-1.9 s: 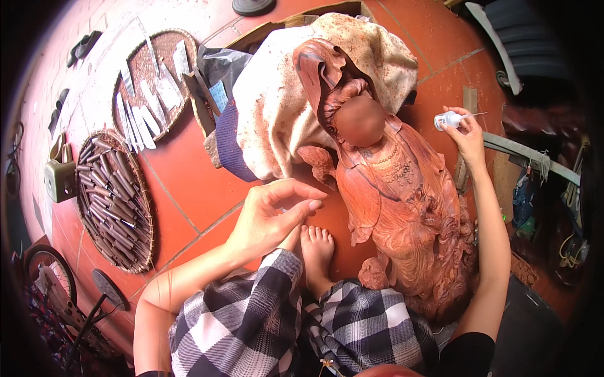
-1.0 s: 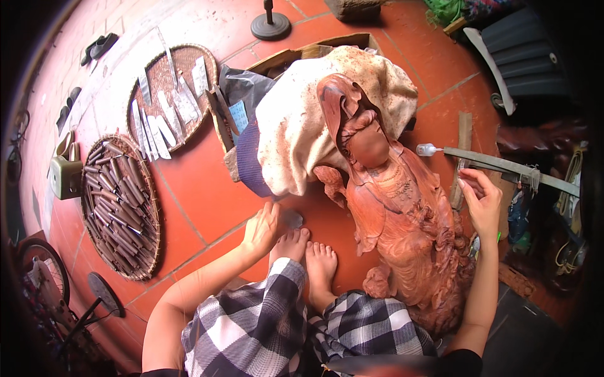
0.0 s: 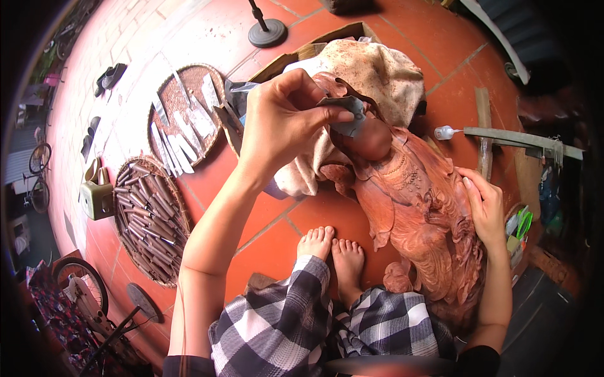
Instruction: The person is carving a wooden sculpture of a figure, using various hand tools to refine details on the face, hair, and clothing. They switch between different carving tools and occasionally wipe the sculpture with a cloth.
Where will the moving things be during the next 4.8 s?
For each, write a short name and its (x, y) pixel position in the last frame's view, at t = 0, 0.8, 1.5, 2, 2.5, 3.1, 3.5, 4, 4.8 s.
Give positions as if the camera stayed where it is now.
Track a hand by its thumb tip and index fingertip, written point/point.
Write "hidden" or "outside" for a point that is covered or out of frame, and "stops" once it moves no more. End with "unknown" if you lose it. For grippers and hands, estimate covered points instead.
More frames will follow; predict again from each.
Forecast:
small blue-grey sandpaper piece: (345, 115) (336, 74) (240, 181) (281, 234) (275, 236) (273, 236) (279, 232) (286, 221) (287, 225)
left hand: (341, 113)/(315, 108) (335, 71)/(300, 67) (229, 149)/(215, 153) (280, 226)/(280, 222) (273, 229)/(274, 221) (270, 226)/(270, 219) (271, 221)/(271, 214) (265, 212)/(265, 205) (208, 161)/(211, 163)
right hand: (469, 180)/(462, 171) (466, 179)/(459, 170) (490, 180)/(490, 167) (488, 274)/(490, 264) (456, 258)/(481, 205) (488, 234)/(491, 202) (475, 240)/(475, 217) (472, 245)/(475, 223) (486, 238)/(486, 214)

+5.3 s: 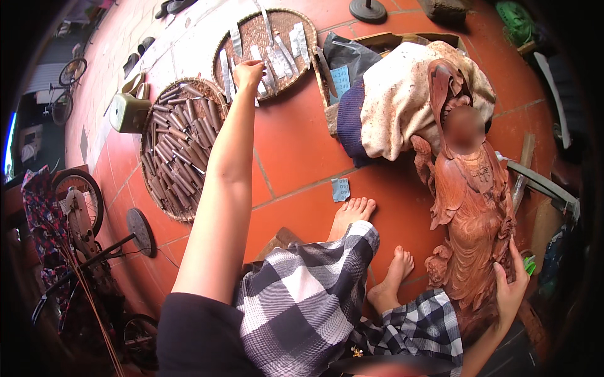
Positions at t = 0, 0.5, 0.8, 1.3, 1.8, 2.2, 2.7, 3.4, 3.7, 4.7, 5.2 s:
long flat steel carving blade: hidden hidden hidden hidden hidden hidden hidden (482, 312) (476, 316) (475, 287) (478, 291)
left hand: (263, 63)/(262, 63) (223, 76)/(223, 74) (223, 97)/(221, 96) (234, 88)/(224, 92) (284, 39)/(273, 39) (256, 34)/(254, 35) (296, 59)/(288, 69) (450, 345)/(433, 345) (480, 303)/(466, 315) (489, 272)/(483, 289) (489, 272)/(485, 288)
right hand: (498, 266)/(512, 240) (483, 267)/(511, 236) (486, 260)/(512, 231) (484, 265)/(512, 238) (482, 273)/(512, 243) (481, 275)/(511, 246) (478, 268)/(509, 242) (476, 295)/(487, 293) (485, 295)/(492, 282) (484, 261)/(493, 252) (486, 264)/(495, 255)

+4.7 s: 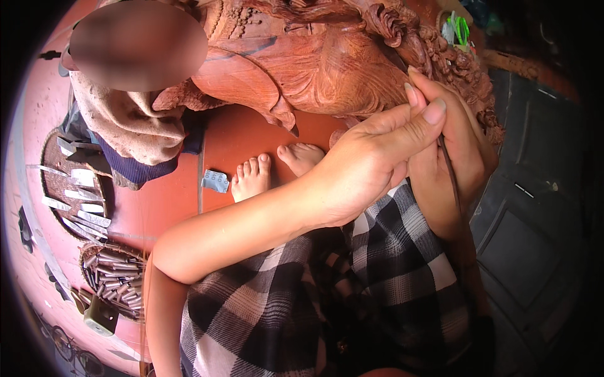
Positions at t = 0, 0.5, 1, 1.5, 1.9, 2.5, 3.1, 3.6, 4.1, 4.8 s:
long flat steel carving blade: (442, 146) (452, 148) (447, 147) (445, 156) (455, 134) (453, 144) (457, 145) (459, 148) (467, 151) (454, 159)
left hand: (443, 111)/(457, 130) (442, 108)/(457, 125) (427, 108)/(443, 123) (429, 111)/(448, 119) (429, 103)/(449, 117) (432, 110)/(446, 124) (441, 113)/(454, 125) (438, 119)/(452, 126) (440, 123)/(456, 125) (428, 133)/(438, 133)
right hand: (419, 97)/(418, 72) (426, 97)/(426, 74) (418, 100)/(424, 74) (419, 98)/(420, 74) (423, 93)/(422, 69) (428, 98)/(429, 77) (428, 98)/(429, 79) (433, 95)/(432, 77) (438, 100)/(430, 80) (435, 124)/(438, 97)

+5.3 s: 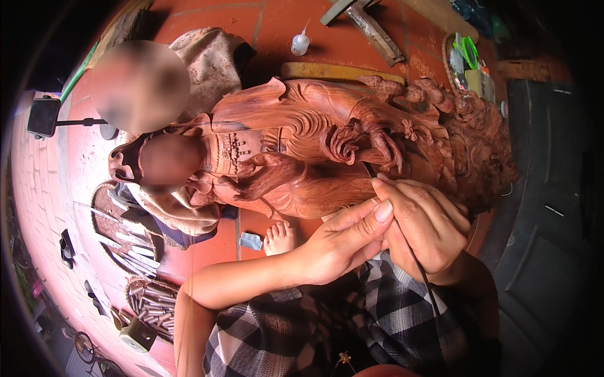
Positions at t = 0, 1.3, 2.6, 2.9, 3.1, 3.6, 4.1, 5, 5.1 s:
long flat steel carving blade: (405, 240) (405, 219) (489, 92) (509, 99) (500, 190) (437, 226) (426, 222) (437, 215) (435, 207)
left hand: (370, 207)/(411, 211) (377, 200)/(416, 204) (400, 295)/(408, 278) (457, 250)/(453, 238) (458, 242)/(448, 225) (419, 213)/(442, 186) (405, 204)/(426, 170) (421, 198)/(441, 190) (421, 193)/(441, 187)
right hand: (397, 202)/(386, 180) (392, 201)/(382, 177) (482, 103)/(472, 108) (514, 114)/(487, 116) (510, 202)/(478, 172) (429, 201)/(422, 191) (415, 190)/(405, 181) (410, 182)/(410, 176) (407, 179)/(410, 173)

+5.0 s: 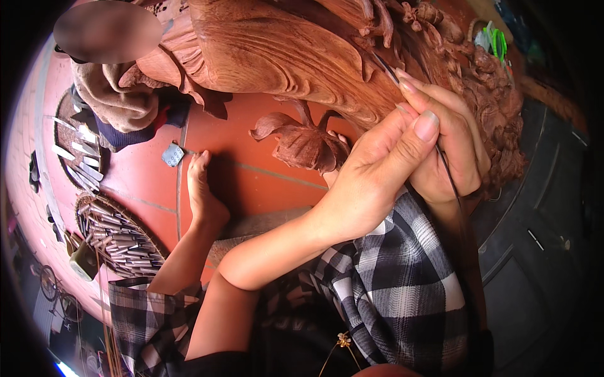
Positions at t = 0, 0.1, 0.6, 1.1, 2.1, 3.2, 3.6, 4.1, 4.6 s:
long flat steel carving blade: (439, 151) (437, 138) (441, 140) (431, 159) (434, 202) (520, 203) (485, 176) (452, 198) (441, 181)
left hand: (420, 110)/(449, 120) (421, 103)/(449, 115) (418, 103)/(450, 106) (394, 105)/(443, 97) (402, 186)/(434, 156) (435, 230)/(420, 206) (445, 187)/(444, 181) (435, 158)/(459, 161) (429, 125)/(462, 144)
right hand: (404, 92)/(407, 72) (401, 88)/(407, 70) (407, 89)/(407, 69) (406, 97)/(397, 70) (429, 173)/(419, 138) (490, 211)/(487, 182) (463, 151)/(468, 134) (434, 144)/(443, 129) (430, 129)/(435, 118)

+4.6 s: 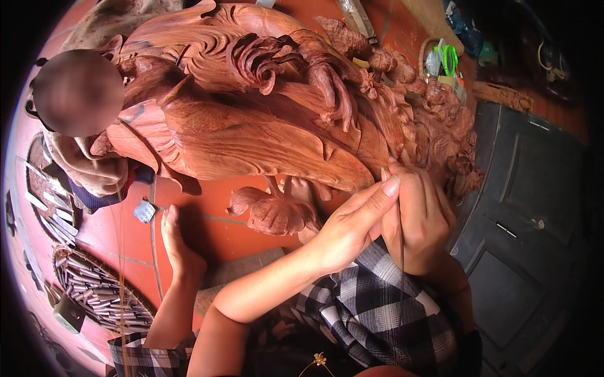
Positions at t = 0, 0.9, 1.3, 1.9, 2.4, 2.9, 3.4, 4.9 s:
long flat steel carving blade: (400, 221) (400, 216) (404, 213) (398, 207) (444, 221) (410, 218) (424, 197) hidden
left hand: (386, 177)/(417, 182) (380, 172)/(416, 175) (379, 167)/(411, 172) (375, 165)/(401, 157) (414, 210)/(429, 211) (378, 206)/(402, 180) (390, 236)/(404, 207) (53, 180)/(56, 188)
right hand: (387, 178)/(391, 167) (384, 173)/(390, 154) (387, 169)/(392, 151) (384, 164)/(385, 143) (418, 185)/(424, 169) (386, 194)/(388, 175) (404, 192)/(411, 165) (338, 223)/(330, 208)

